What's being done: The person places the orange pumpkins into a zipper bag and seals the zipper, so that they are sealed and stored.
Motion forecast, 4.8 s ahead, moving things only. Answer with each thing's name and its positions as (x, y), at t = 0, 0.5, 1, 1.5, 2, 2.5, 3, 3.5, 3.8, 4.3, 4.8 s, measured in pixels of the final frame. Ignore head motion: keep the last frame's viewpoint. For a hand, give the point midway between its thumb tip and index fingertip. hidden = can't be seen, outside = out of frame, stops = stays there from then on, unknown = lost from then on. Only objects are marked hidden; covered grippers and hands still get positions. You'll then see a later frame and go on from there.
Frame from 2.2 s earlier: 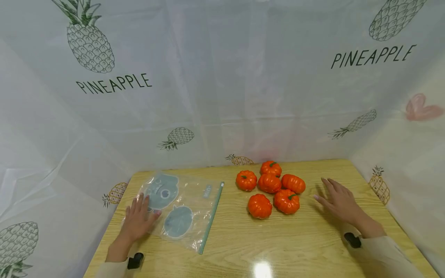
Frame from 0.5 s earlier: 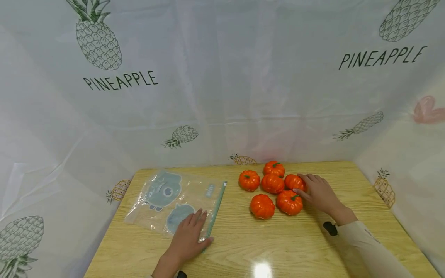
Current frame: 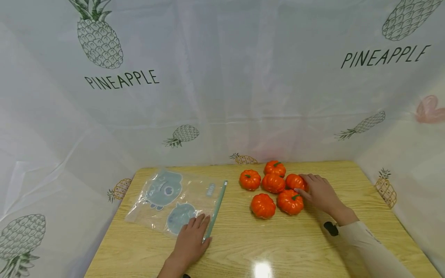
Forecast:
small orange pumpkin: (296, 183) (299, 183) (304, 181) (305, 180) (301, 180) (284, 184) (264, 194) (246, 206) (234, 212) (220, 213) (216, 213)
left hand: (211, 231) (207, 227) (206, 232) (207, 229) (205, 224) (205, 221) (206, 220) stops
right hand: (301, 184) (305, 185) (310, 184) (311, 185) (306, 184) (289, 187) (269, 197) (249, 212) (236, 218) (222, 221) (216, 219)

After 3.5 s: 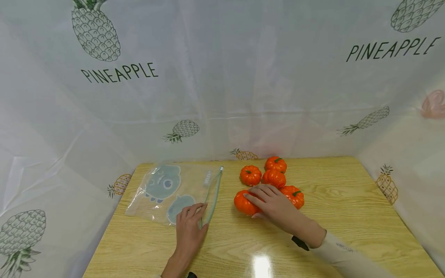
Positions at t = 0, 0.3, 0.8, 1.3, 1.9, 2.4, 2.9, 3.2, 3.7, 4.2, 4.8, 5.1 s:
small orange pumpkin: (247, 202) (235, 208) (221, 210) (217, 210) (214, 208) (211, 208) (211, 203) (208, 202) (198, 199) (204, 200) stops
right hand: (250, 209) (237, 215) (223, 217) (216, 216) (215, 211) (212, 210) (216, 205) (213, 206) (210, 213) (229, 211) (283, 195) (300, 197)

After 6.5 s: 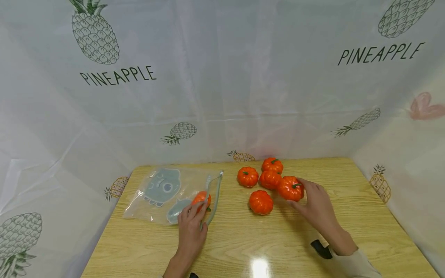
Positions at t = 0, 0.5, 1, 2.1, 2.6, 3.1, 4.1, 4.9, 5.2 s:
small orange pumpkin: (202, 201) (202, 201) (202, 201) (188, 201) (185, 202) (182, 201) (177, 201) stops
small orange pumpkin: (291, 189) (256, 195) (229, 202) (209, 204) (206, 205) (203, 205) (196, 205) stops
right hand: (297, 193) (260, 199) (232, 206) (209, 208) (211, 208) (210, 209) (243, 205) (265, 208) (265, 205)

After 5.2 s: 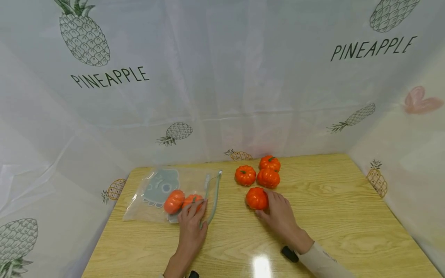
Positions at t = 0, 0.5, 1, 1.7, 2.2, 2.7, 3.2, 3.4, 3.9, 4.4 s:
small orange pumpkin: (175, 201) (175, 201) (175, 201) (172, 201) (164, 200) (162, 200) (159, 199) stops
small orange pumpkin: (194, 205) (194, 205) (194, 205) (190, 204) (182, 204) (180, 205) (176, 205) (172, 206) stops
small orange pumpkin: (257, 198) (250, 199) (228, 203) (214, 205) (204, 204) (204, 204) (198, 203) (194, 204) stops
right hand: (262, 203) (254, 204) (232, 207) (214, 209) (206, 210) (211, 207) (208, 207) (207, 208) (231, 199) (265, 186)

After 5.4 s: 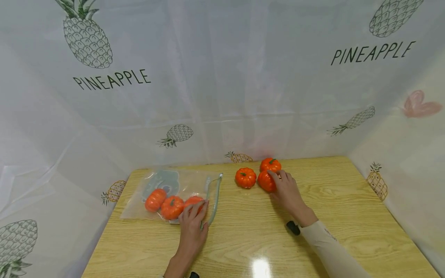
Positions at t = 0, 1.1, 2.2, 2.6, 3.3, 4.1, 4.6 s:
small orange pumpkin: (268, 181) (269, 188) (231, 201) (220, 197) (214, 191) (211, 192) (209, 189)
right hand: (273, 184) (272, 191) (233, 204) (222, 199) (215, 193) stops

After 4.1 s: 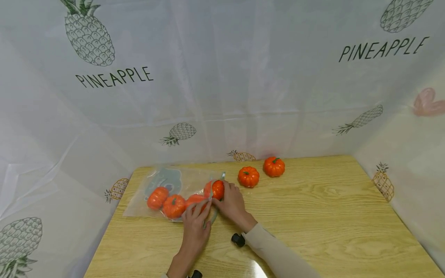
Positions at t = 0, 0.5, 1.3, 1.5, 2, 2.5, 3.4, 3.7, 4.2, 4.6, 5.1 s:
small orange pumpkin: (214, 191) (212, 188) (204, 185) stops
small orange pumpkin: (249, 177) (249, 177) (249, 177) (249, 177) (249, 177) (249, 177) (248, 177) (248, 177) (245, 182) (231, 193) (222, 195)
right hand: (217, 193) (218, 193) (215, 197) (215, 199) (234, 193) (260, 182) (254, 180) (252, 179) (249, 185) (235, 196) (224, 198)

